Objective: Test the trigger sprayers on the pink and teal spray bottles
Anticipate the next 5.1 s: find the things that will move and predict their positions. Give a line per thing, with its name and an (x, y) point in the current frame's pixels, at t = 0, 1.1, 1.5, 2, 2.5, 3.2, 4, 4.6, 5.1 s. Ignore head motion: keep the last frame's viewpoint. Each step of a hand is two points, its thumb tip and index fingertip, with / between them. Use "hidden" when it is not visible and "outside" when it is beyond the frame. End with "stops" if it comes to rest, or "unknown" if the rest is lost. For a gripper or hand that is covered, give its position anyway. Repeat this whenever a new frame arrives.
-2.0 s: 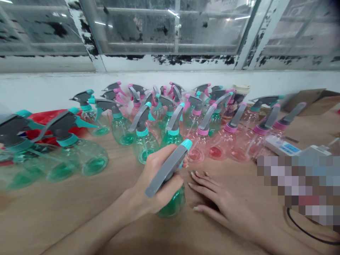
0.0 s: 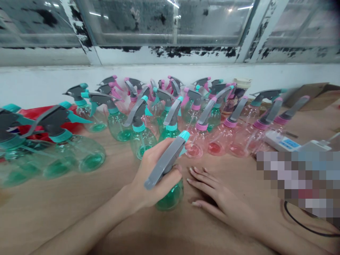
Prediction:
teal spray bottle with grey trigger head: (168, 175) (168, 175) (169, 175) (169, 176) (168, 176) (170, 178) (143, 189) (97, 178) (100, 170)
left hand: (176, 168)/(178, 163) (178, 170)/(185, 161) (177, 172)/(187, 158) (178, 170)/(187, 158) (179, 168)/(185, 161) (188, 169)/(187, 145) (151, 192)/(145, 173) (103, 179)/(98, 176) (109, 170)/(101, 159)
right hand: (196, 205)/(187, 181) (196, 204)/(187, 180) (196, 204)/(187, 180) (196, 203)/(188, 180) (196, 204)/(188, 180) (195, 203)/(187, 180) (194, 205)/(186, 182) (191, 199)/(185, 185) (148, 167)/(150, 149)

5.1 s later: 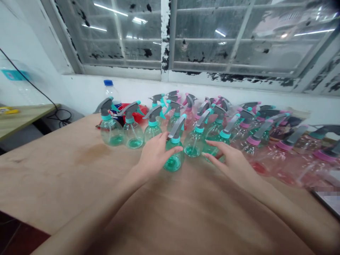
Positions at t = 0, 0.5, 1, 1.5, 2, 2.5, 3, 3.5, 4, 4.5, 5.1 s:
teal spray bottle with grey trigger head: (174, 146) (175, 141) (176, 137) (176, 134) (175, 132) stops
teal spray bottle with grey trigger head: (197, 135) (196, 135) (196, 135) (198, 137) (194, 150) (195, 161) (209, 174) (211, 173) (209, 170) (209, 170) (208, 172)
left hand: (184, 147)/(174, 140) (184, 141)/(174, 132) (184, 138)/(172, 134) (181, 135)/(172, 125) (181, 134)/(175, 122) (182, 152)/(174, 131) (234, 174)/(228, 146) (220, 165)/(231, 148) (219, 164)/(229, 157) (220, 167)/(233, 148) (217, 172)/(234, 154)
right hand: (207, 154)/(205, 143) (195, 142)/(203, 128) (190, 138)/(199, 130) (192, 143)/(201, 140) (189, 157)/(199, 146) (191, 171)/(201, 157) (198, 192)/(203, 168) (230, 189)/(225, 175) (232, 188)/(224, 176) stops

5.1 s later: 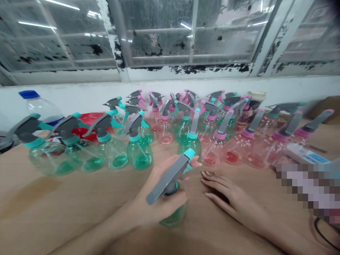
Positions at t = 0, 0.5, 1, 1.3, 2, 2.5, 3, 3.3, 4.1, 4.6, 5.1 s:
teal spray bottle with grey trigger head: (172, 191) (171, 190) (170, 188) (171, 188) (171, 190) (171, 189) (170, 188) (170, 189) (170, 185) (170, 187) (170, 182)

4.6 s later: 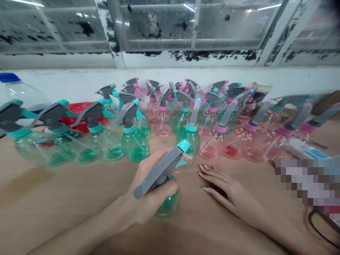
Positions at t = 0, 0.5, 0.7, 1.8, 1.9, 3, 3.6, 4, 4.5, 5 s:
teal spray bottle with grey trigger head: (165, 182) (164, 177) (165, 176) (163, 175) (164, 176) (161, 180) (163, 147) (161, 139) (161, 136) (161, 135)
teal spray bottle with grey trigger head: (191, 132) (191, 132) (191, 132) (191, 132) (191, 132) (191, 132) (190, 138) (192, 141) (197, 163) (196, 172)
left hand: (174, 181)/(188, 163) (172, 174)/(181, 166) (169, 176)/(173, 169) (173, 166)/(177, 147) (175, 166)/(176, 147) (170, 179)/(161, 158) (170, 146)/(162, 136) (168, 137)/(159, 121) (167, 136)/(159, 118) (180, 182)/(162, 137)
right hand: (208, 189)/(198, 175) (207, 189)/(198, 175) (208, 189)/(199, 175) (208, 190)/(198, 175) (208, 190)/(198, 175) (189, 141)/(198, 124) (182, 140)/(193, 140) (183, 144)/(196, 144) (186, 169)/(203, 162) (185, 180)/(194, 157)

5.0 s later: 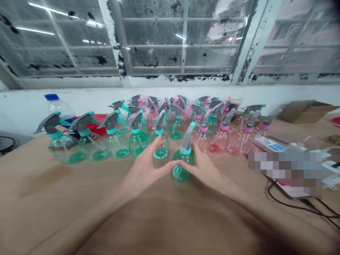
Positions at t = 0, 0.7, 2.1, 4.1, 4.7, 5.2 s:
teal spray bottle with grey trigger head: (184, 156) (178, 161) (171, 153) (172, 150) (171, 151) hidden
left hand: (173, 160)/(161, 134) (184, 153)/(188, 150) (178, 150)/(185, 142) (179, 147)/(184, 142) (178, 146)/(182, 143) unknown
right hand: (177, 162)/(183, 149) (186, 194)/(185, 162) (197, 172)/(197, 163) (197, 180)/(193, 167) (200, 176)/(194, 168) (199, 175)/(195, 162)

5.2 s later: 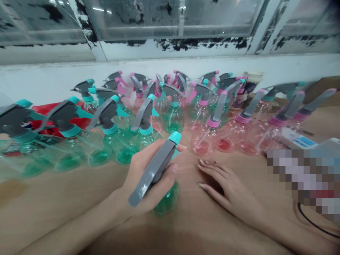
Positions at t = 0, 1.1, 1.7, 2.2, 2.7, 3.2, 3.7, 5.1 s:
teal spray bottle with grey trigger head: hidden (161, 178) (161, 177) (161, 178) (160, 177) (161, 184) (174, 188) (179, 133)
right hand: (204, 186)/(197, 167) (203, 187)/(198, 170) (204, 187)/(198, 171) (204, 187)/(198, 170) (204, 188)/(198, 172) (182, 233)/(181, 182) (170, 209)/(171, 181) (171, 145)/(185, 134)

